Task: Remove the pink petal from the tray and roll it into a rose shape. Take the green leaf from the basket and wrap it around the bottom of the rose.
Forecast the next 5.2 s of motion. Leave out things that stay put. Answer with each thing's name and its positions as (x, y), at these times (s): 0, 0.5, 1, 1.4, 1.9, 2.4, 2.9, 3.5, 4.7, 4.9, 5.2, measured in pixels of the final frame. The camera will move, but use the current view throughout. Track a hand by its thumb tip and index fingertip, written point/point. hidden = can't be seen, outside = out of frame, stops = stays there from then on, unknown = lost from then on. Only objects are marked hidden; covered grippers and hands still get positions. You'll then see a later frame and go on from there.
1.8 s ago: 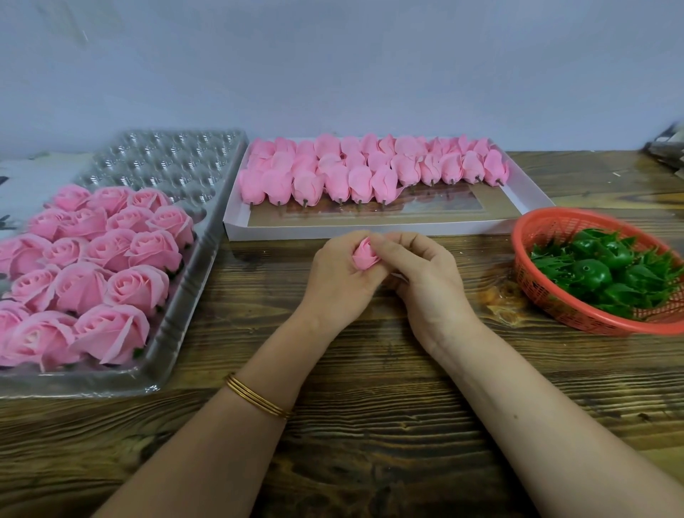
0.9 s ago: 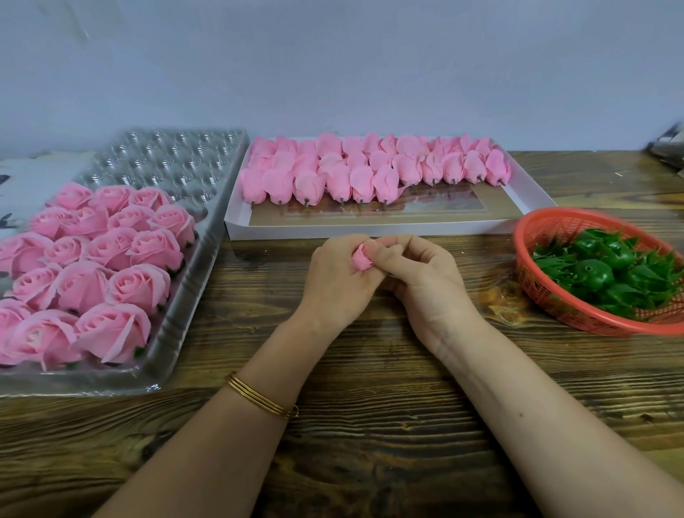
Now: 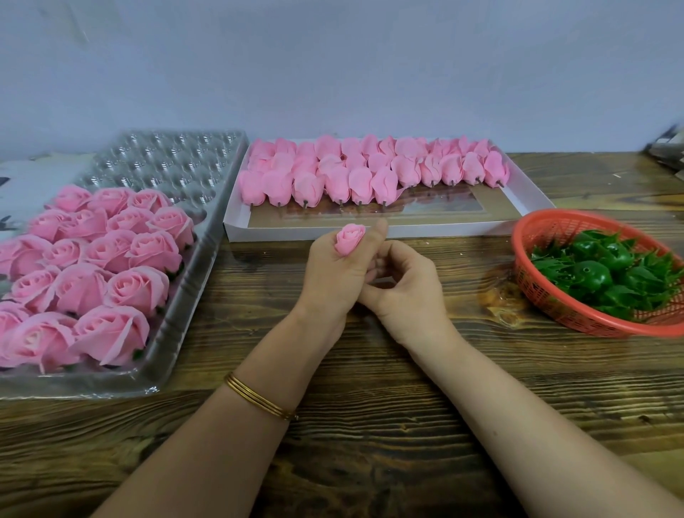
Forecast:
pink rose: (349, 239) (347, 239) (353, 241) (353, 241) (350, 240) (347, 239) (358, 255) (358, 258) (346, 246) stops
left hand: (385, 225)/(372, 250) (385, 227)/(384, 235) (393, 240)/(393, 251) (392, 237)/(396, 247) (389, 232)/(385, 250) (381, 226)/(381, 248) (397, 248)/(386, 266) (400, 246)/(384, 268) (380, 238)/(370, 258) stops
right hand: (341, 285)/(357, 266) (348, 281)/(348, 271) (347, 282)/(346, 249) (343, 282)/(348, 249) (344, 281)/(351, 260) (344, 287)/(357, 261) (364, 248)/(370, 248) (362, 254)/(368, 254) (547, 252)/(540, 253) (531, 259)/(518, 256) (516, 256)/(509, 256)

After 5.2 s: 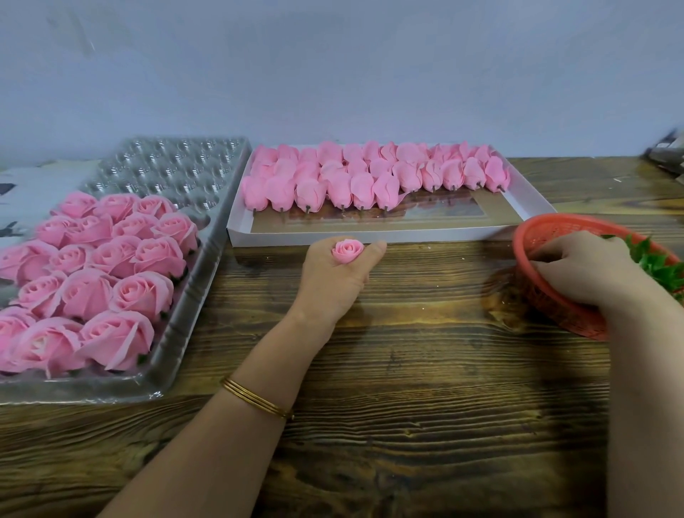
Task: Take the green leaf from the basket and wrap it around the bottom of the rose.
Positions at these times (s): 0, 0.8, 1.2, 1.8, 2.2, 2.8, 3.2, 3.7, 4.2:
pink rose: (347, 251) (346, 251) (346, 252) (345, 251) (346, 251) (345, 251) (345, 250) (345, 250) (320, 240)
green leaf calyx: hidden hidden hidden (582, 223) (579, 228) (595, 222) (605, 221) (622, 166) (399, 247)
left hand: (381, 242)/(370, 263) (382, 244)/(373, 258) (380, 243)/(372, 261) (380, 242)/(371, 259) (381, 243)/(372, 259) (379, 243)/(370, 260) (378, 242)/(368, 262) (378, 241)/(368, 261) (355, 217)/(357, 246)
right hand: (518, 260)/(510, 260) (533, 262)/(522, 266) (556, 236)/(550, 243) (606, 199)/(604, 203) (612, 208)/(597, 214) (560, 222)/(578, 202) (567, 221)/(607, 194) (616, 148)/(632, 130) (407, 234)/(402, 236)

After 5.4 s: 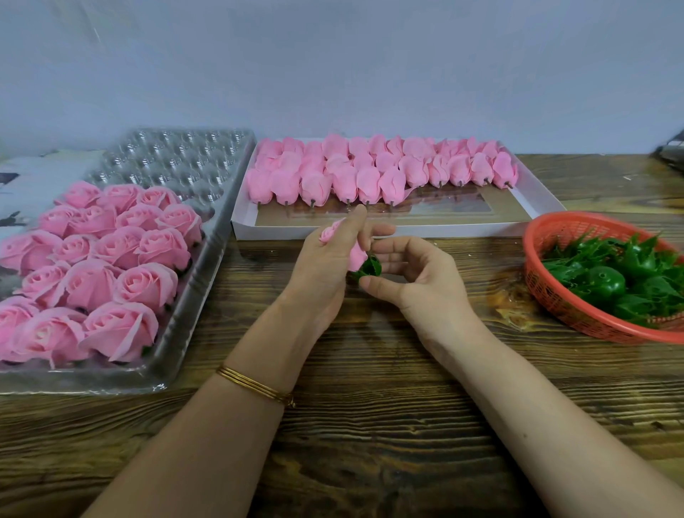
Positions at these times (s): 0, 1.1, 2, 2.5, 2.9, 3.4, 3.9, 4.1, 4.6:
pink rose: (348, 247) (357, 247) (354, 246) (356, 245) (358, 247) (360, 248) (360, 247) (360, 247) (362, 237)
left hand: (364, 210)/(366, 250) (369, 211)/(379, 253) (366, 204)/(391, 244) (369, 203)/(400, 216) (368, 206)/(401, 223) (375, 213)/(403, 238) (376, 216)/(405, 236) (382, 217)/(406, 237) (408, 251)/(395, 223)
right hand: (356, 286)/(369, 249) (352, 276)/(358, 262) (365, 269)/(353, 259) (361, 276)/(359, 255) (356, 281)/(364, 252) (354, 282)/(367, 258) (351, 282)/(365, 257) (351, 282)/(364, 260) (362, 276)/(364, 255)

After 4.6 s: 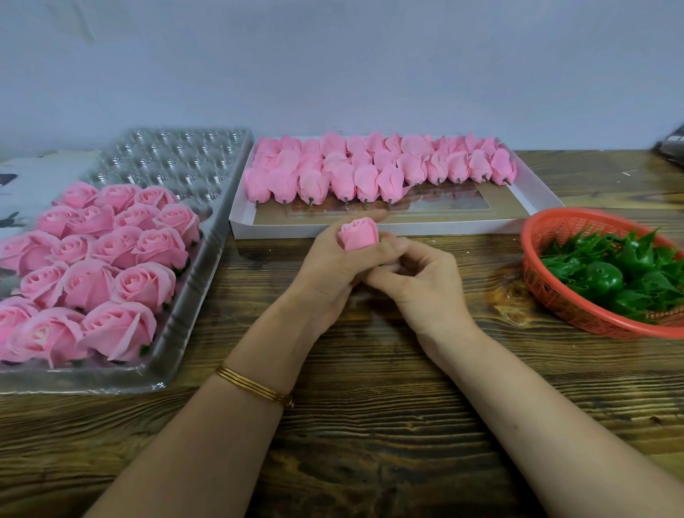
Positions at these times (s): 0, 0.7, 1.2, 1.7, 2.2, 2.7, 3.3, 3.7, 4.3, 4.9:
pink rose: (359, 235) (361, 236) (351, 232) (381, 256) (380, 268) (392, 259) (380, 253) stops
left hand: (405, 248)/(392, 221) (397, 252)/(400, 269) (389, 234)/(386, 245) (412, 255)/(404, 263) (401, 267)/(410, 282) (400, 264)/(410, 274) (390, 261)/(393, 273) (400, 258)/(400, 267) (384, 249)/(392, 268) (398, 258)/(402, 274)
right hand: (359, 274)/(361, 253) (367, 284)/(359, 264) (375, 270)/(359, 259) (392, 228)/(387, 224) (373, 238)/(367, 251) (361, 247)/(358, 234) (358, 255)/(355, 231) (385, 228)/(377, 214) (362, 246)/(367, 223) (352, 258)/(370, 236)

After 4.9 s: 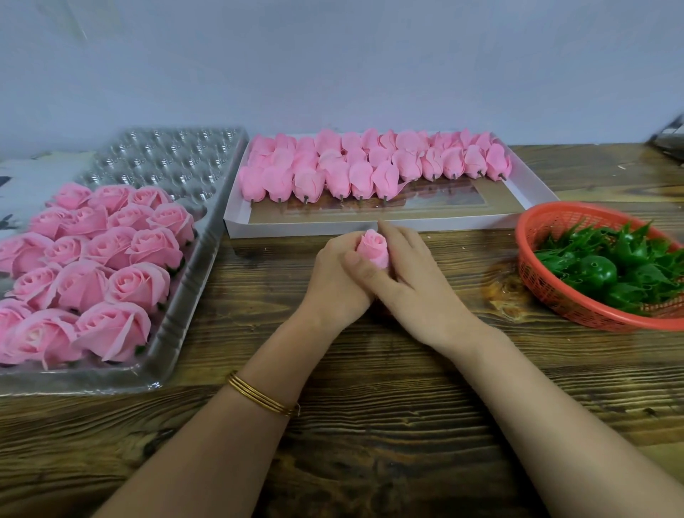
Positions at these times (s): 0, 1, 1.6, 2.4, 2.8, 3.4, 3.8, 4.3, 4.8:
pink rose: (373, 249) (386, 263) (392, 256) (385, 257) (377, 252) (385, 259) stops
left hand: (392, 255)/(396, 271) (412, 286)/(414, 272) (407, 290)/(414, 281) (416, 278)/(419, 266) (412, 274)/(411, 268) (415, 275)/(409, 270) (405, 254)/(407, 264) (394, 265)/(400, 275) (412, 273)/(416, 268)
right hand: (345, 255)/(364, 233) (370, 259)/(360, 253) (355, 279)/(361, 257) (367, 260)/(357, 247) (360, 254)/(341, 232) (395, 214)/(381, 219) (362, 244)/(362, 240) (349, 256)/(355, 232) (389, 228)/(387, 227)

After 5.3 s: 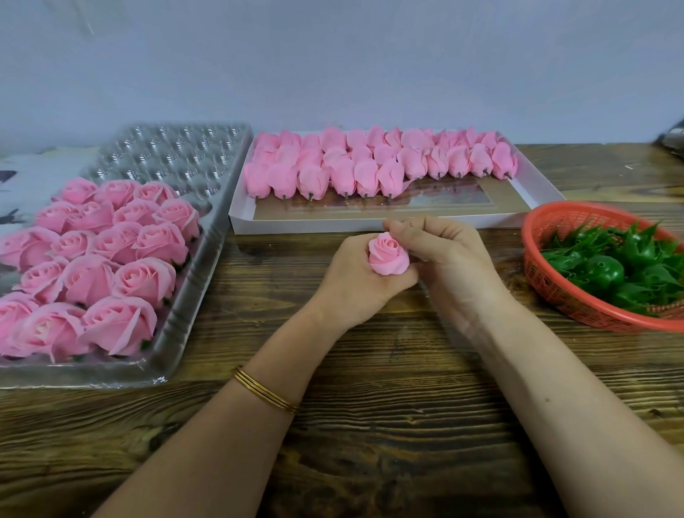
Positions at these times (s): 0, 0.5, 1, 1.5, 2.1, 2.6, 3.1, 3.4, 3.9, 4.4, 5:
pink rose: (388, 254) (386, 251) (384, 250) (390, 261) (391, 250) (361, 232) (352, 226) (353, 226) (360, 231) (364, 230) (378, 224)
left hand: (415, 270)/(407, 266) (414, 267)/(403, 266) (414, 263)/(410, 258) (421, 274)/(417, 260) (419, 282)/(424, 265) (405, 244)/(402, 242) (396, 232)/(389, 244) (406, 229)/(390, 232) (405, 244)/(388, 252) (410, 250)/(402, 241) (409, 233)/(368, 191)
right hand: (389, 230)/(388, 241) (390, 239)/(386, 234) (392, 228)/(383, 238) (392, 241)/(392, 235) (359, 278)/(365, 244) (398, 266)/(383, 225) (365, 267)/(350, 241) (372, 252)/(348, 238) (370, 263)/(345, 238) (374, 265)/(347, 233) (379, 251)/(370, 239)

